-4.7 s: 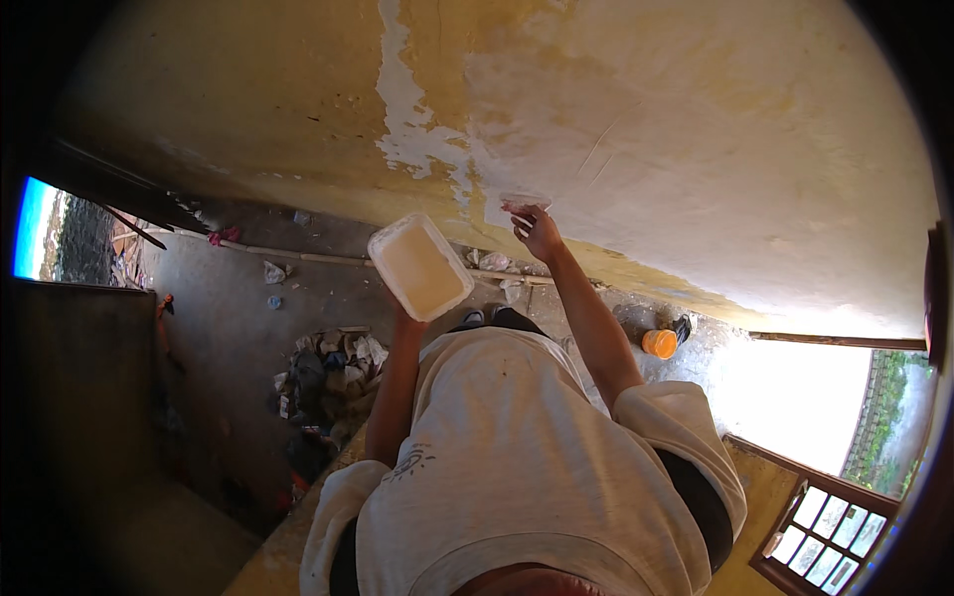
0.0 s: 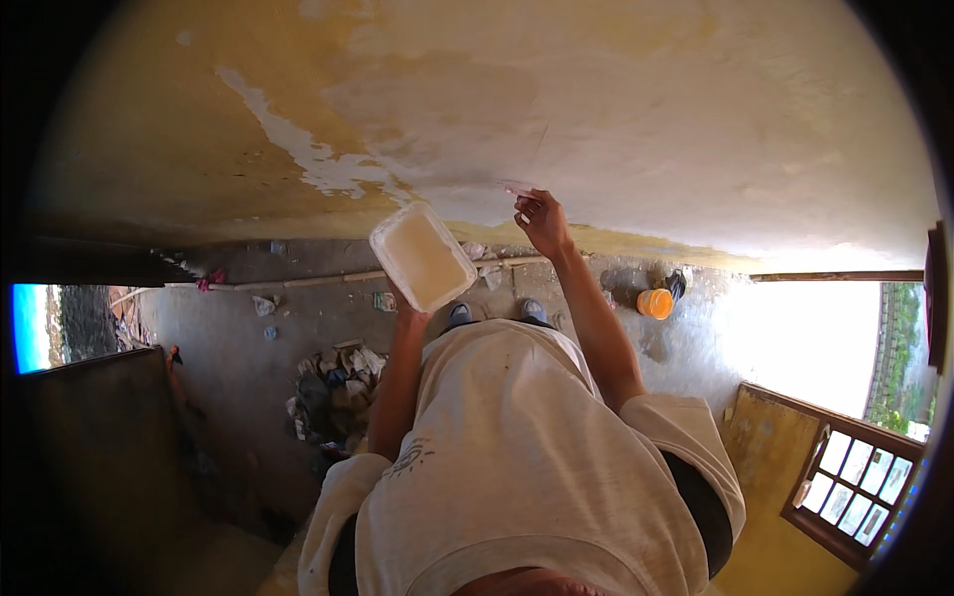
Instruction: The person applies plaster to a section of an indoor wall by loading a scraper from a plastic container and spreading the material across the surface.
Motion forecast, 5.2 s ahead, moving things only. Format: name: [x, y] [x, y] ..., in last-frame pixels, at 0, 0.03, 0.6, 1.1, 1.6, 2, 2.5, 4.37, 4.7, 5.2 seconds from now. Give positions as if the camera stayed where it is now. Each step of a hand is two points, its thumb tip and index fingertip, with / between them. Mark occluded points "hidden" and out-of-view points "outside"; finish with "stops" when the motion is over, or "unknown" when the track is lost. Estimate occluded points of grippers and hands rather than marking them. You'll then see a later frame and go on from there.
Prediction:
white plastic plaster container: hidden hidden hidden [447, 285] [495, 280] [547, 275] [556, 278] hidden hidden hidden
red plaster-stained scraper: [520, 192] [525, 187] [622, 182] [536, 205] [627, 202] [598, 258] [600, 258] [577, 198] [524, 223] [547, 197]
right hand: [538, 192]/[528, 194] [541, 186]/[532, 189] [637, 199]/[625, 196] [552, 204]/[542, 206] [661, 202]/[648, 213] [613, 252]/[614, 253] [620, 252]/[616, 261] [596, 216]/[590, 211] [528, 230]/[525, 230] [560, 205]/[557, 203]

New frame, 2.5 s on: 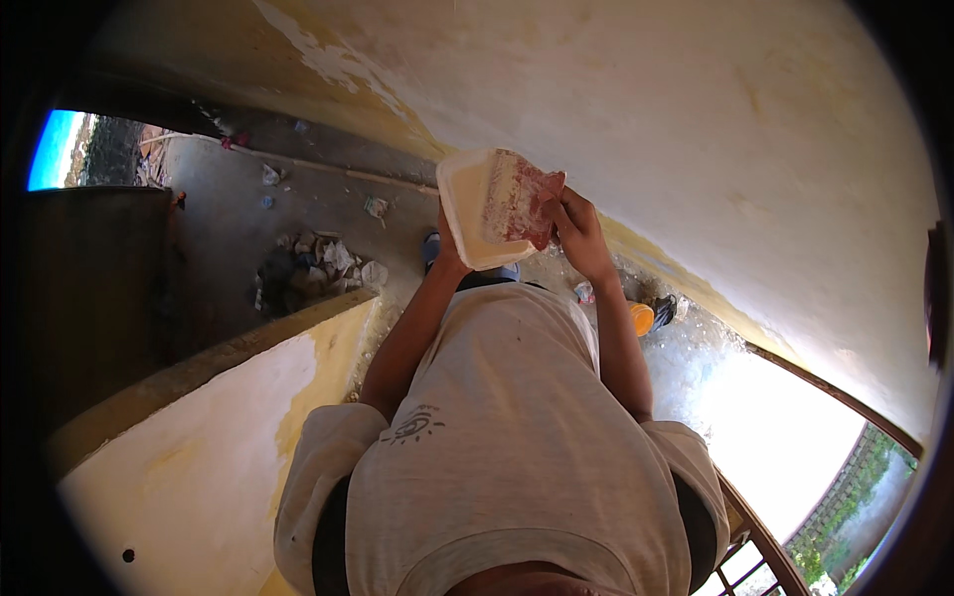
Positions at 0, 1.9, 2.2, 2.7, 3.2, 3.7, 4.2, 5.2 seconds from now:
red plaster-stained scraper: [522, 200] [517, 128] [499, 162] [509, 130] [585, 41] [520, 177] [516, 159] [547, 175]
right hand: [546, 201]/[542, 210] [532, 152]/[527, 145] [500, 170]/[498, 169] [520, 143]/[517, 140] [609, 86]/[591, 69] [520, 183]/[517, 182] [518, 168]/[515, 166] [564, 192]/[555, 189]

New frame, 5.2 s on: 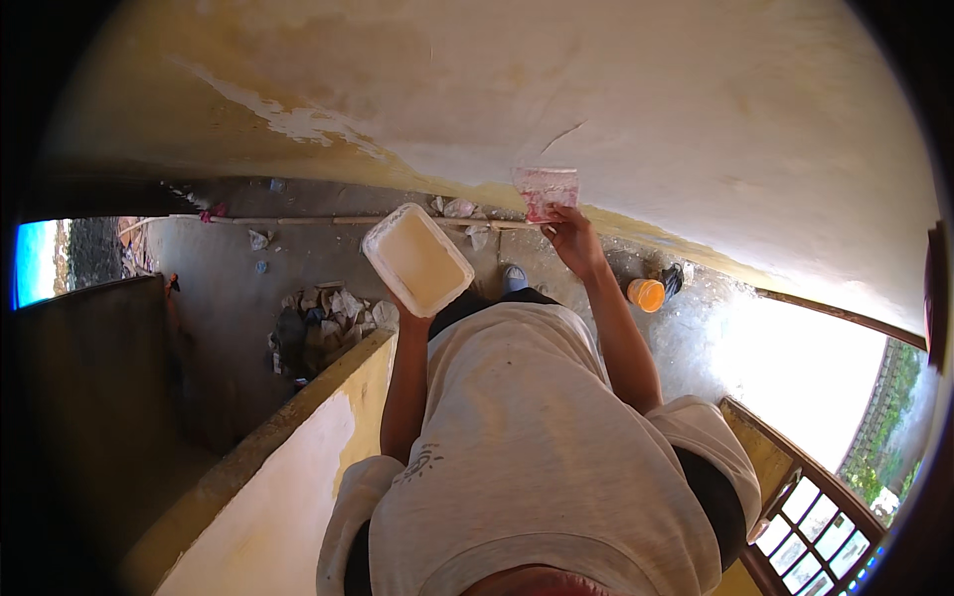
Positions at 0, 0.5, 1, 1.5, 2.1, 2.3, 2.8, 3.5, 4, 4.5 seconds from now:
white plastic plaster container: hidden hidden [449, 262] [446, 272] [443, 284] [458, 271] [445, 271] [405, 262] [406, 252] [376, 260]
red plaster-stained scraper: [547, 194] [524, 187] [562, 127] [556, 204] [567, 178] [617, 159] [549, 206] [509, 227] [537, 210] [541, 188]
right hand: [567, 207]/[558, 205] [528, 192]/[524, 191] [596, 140]/[577, 136] [574, 215]/[566, 211] [582, 181]/[576, 180] [638, 164]/[620, 156] [564, 216]/[559, 214] [532, 245]/[525, 232] [539, 221]/[538, 218] [544, 193]/[544, 191]

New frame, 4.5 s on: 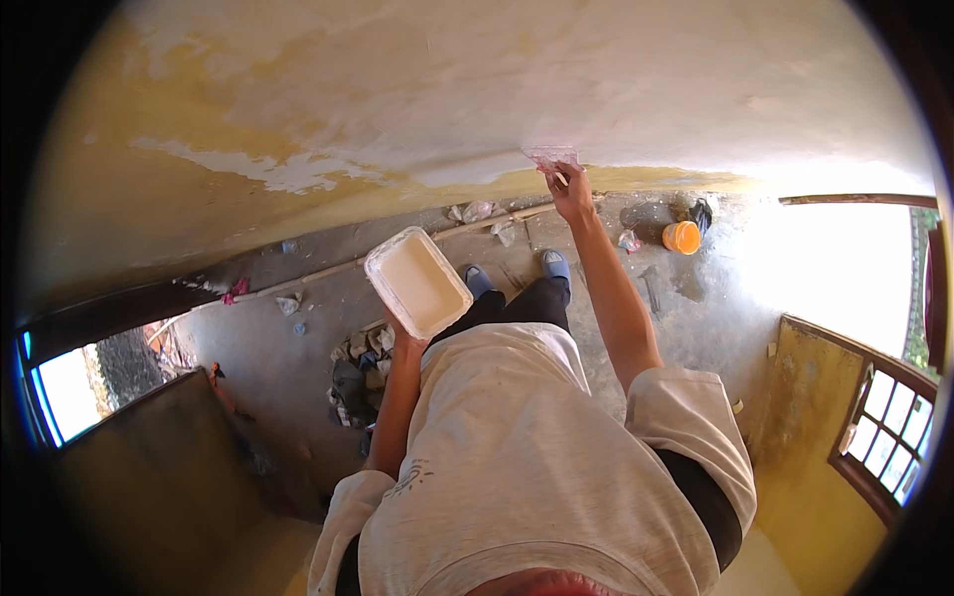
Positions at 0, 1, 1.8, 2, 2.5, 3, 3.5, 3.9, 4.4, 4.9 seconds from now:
white plastic plaster container: [419, 283] [435, 272] [494, 256] [515, 245] [511, 256] hidden hidden hidden hidden [387, 258]
red plaster-stained scraper: [556, 159] [598, 177] [657, 106] [727, 95] [601, 173] [611, 140] [645, 130] [503, 197] [485, 159] [472, 17]
left hand: [386, 294]/[405, 272] [401, 288]/[424, 265] [465, 273]/[475, 235] [471, 258]/[499, 216] [498, 281]/[490, 242] unknown
right hand: [561, 163]/[560, 162] [601, 179]/[598, 178] [677, 111]/[654, 106] [747, 123]/[729, 108] [599, 182]/[594, 179] [619, 146]/[614, 142] [675, 150]/[668, 147] [517, 197]/[512, 199] [491, 164]/[485, 165] [512, 29]/[464, 25]

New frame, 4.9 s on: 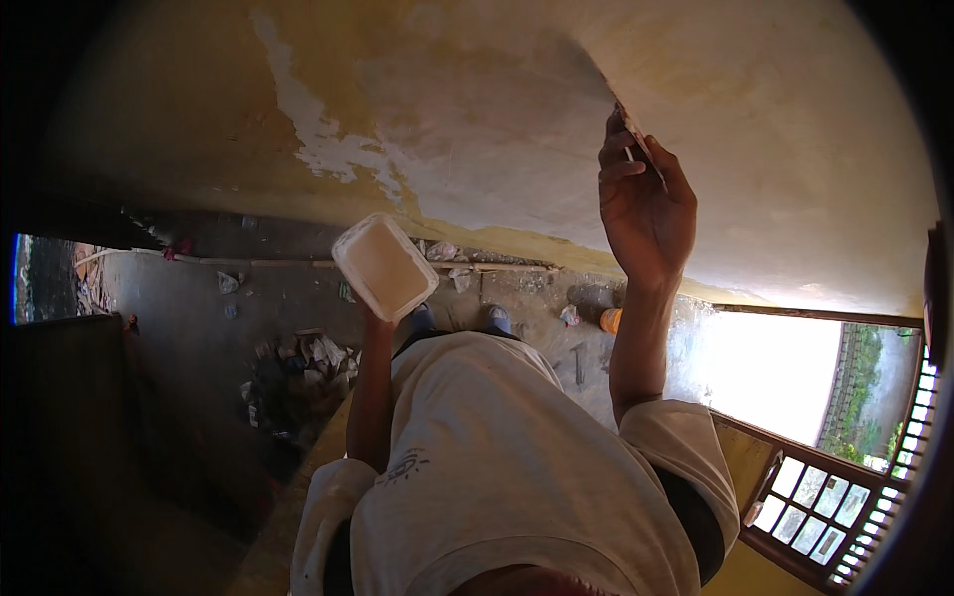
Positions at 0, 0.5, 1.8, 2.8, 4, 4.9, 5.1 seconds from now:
white plastic plaster container: [385, 267] [355, 277] [339, 285] [338, 291] [354, 274] [375, 260] [402, 259]
red plaster-stained scraper: [629, 124] [464, 225] [433, 212] [436, 212] [424, 204] [418, 246] [425, 255]
left hand: [372, 278]/[370, 254] [341, 289]/[344, 266] [317, 294]/[326, 271] [329, 310]/[326, 285] [329, 283]/[343, 259] [347, 253]/[378, 232] [371, 238]/[411, 221]
right hand: [649, 147]/[621, 126] [470, 230]/[463, 224] [443, 209]/[436, 208] [444, 217]/[437, 219] [433, 206]/[421, 209] [442, 259]/[446, 262] [436, 237]/[447, 245]

